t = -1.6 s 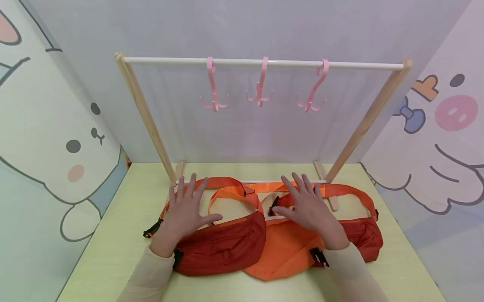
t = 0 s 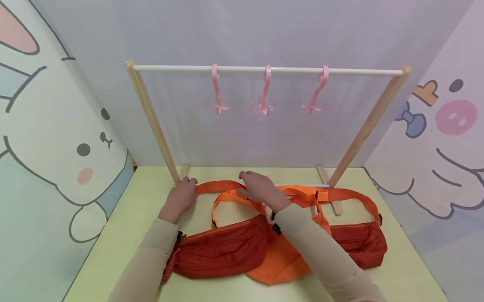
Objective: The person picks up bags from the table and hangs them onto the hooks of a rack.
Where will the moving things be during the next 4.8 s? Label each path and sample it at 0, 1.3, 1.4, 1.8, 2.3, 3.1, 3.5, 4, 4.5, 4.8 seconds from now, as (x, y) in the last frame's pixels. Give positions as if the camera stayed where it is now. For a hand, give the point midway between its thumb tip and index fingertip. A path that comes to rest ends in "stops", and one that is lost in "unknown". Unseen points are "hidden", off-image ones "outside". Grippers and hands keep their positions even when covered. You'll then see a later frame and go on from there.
dark red waist bag with orange zipper: (222, 247) (222, 248) (222, 248) (223, 249) (224, 248) (229, 235) (230, 226) (228, 212) (227, 195) (226, 192)
left hand: (194, 191) (193, 189) (193, 188) (191, 181) (189, 175) (194, 160) (196, 150) (197, 130) (195, 110) (194, 99)
right hand: (238, 187) (242, 186) (242, 185) (245, 180) (237, 177) (236, 165) (239, 154) (237, 136) (235, 119) (233, 113)

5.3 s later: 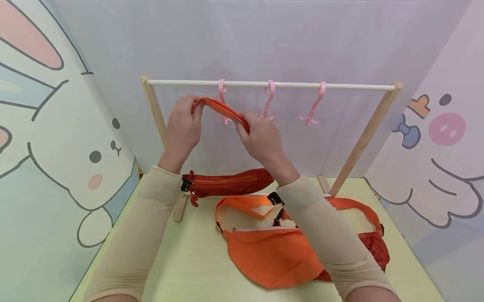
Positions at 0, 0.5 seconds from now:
left hand: (202, 101) (208, 109)

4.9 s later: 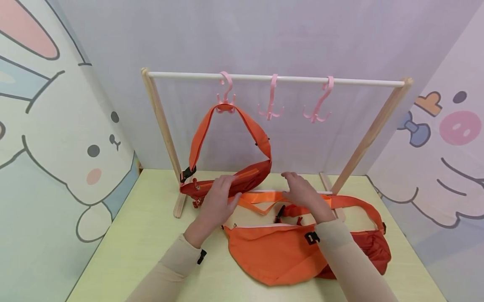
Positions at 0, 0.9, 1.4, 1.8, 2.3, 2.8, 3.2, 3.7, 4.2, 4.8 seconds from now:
bright orange waist bag: (277, 253) (277, 253) (277, 253) (277, 253) (277, 253) (276, 253) (274, 256) (270, 260) (270, 261) (271, 257)
left hand: (240, 189) (252, 210) (253, 212) (254, 212) (258, 209) (266, 201) (266, 199) (258, 183) (246, 170) (249, 157)
right hand: (283, 185) (281, 198) (288, 197) (287, 202) (286, 199) (286, 190) (282, 186) (282, 178) (276, 172) (273, 160)

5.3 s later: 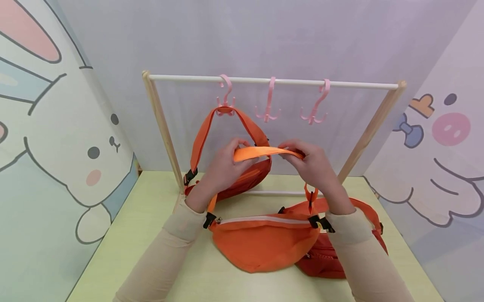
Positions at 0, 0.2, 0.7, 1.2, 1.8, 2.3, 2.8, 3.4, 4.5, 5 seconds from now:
bright orange waist bag: (265, 242) (263, 234) (261, 217) (260, 206) (264, 198) (264, 200) (262, 210) stops
left hand: (253, 154) (251, 147) (243, 127) (241, 107) (246, 97) (249, 102) (248, 116) (247, 131) (240, 152) (241, 156)
right hand: (281, 153) (284, 148) (286, 135) (286, 120) (282, 112) (282, 116) (284, 120) (283, 125) (281, 142) (281, 145)

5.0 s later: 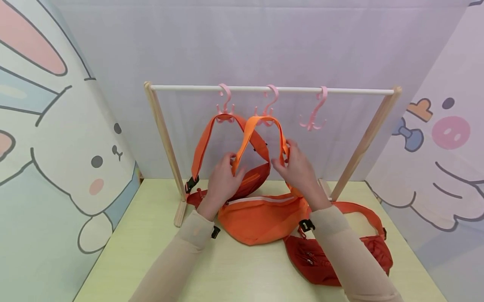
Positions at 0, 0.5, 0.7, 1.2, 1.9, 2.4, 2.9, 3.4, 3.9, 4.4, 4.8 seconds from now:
dark red waist bag with braided pulls: (324, 262) (324, 262) (324, 262) (324, 262) (324, 262) (324, 262) (324, 262) (324, 262) (324, 262) (324, 262) (329, 251)
left hand: (241, 163) (240, 165) (239, 166) (239, 169) (240, 177) (249, 185) (260, 198) (271, 207) (276, 217) (279, 221) (279, 225)
right hand: (280, 151) (282, 155) (283, 157) (288, 161) (300, 168) (311, 175) (322, 189) (331, 202) (327, 211) (322, 216) (328, 219)

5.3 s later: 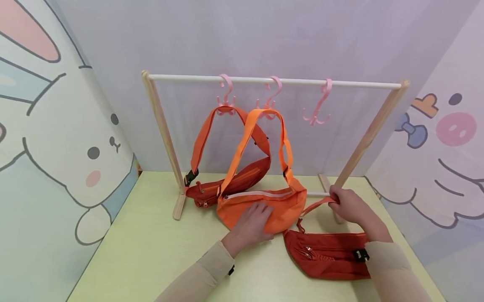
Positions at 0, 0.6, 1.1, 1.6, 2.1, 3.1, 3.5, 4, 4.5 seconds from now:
dark red waist bag with braided pulls: (334, 254) (336, 254) (339, 256) (330, 255) (306, 252) (292, 241) (297, 230) (305, 217) (312, 200)
left hand: (275, 226) (275, 227) (278, 226) (294, 215) (302, 198) (284, 176) (290, 169) (297, 154) (298, 135)
right hand: (333, 205) (342, 190) (350, 186) (337, 185) (306, 181) (319, 175) (326, 171) (342, 149) (354, 119)

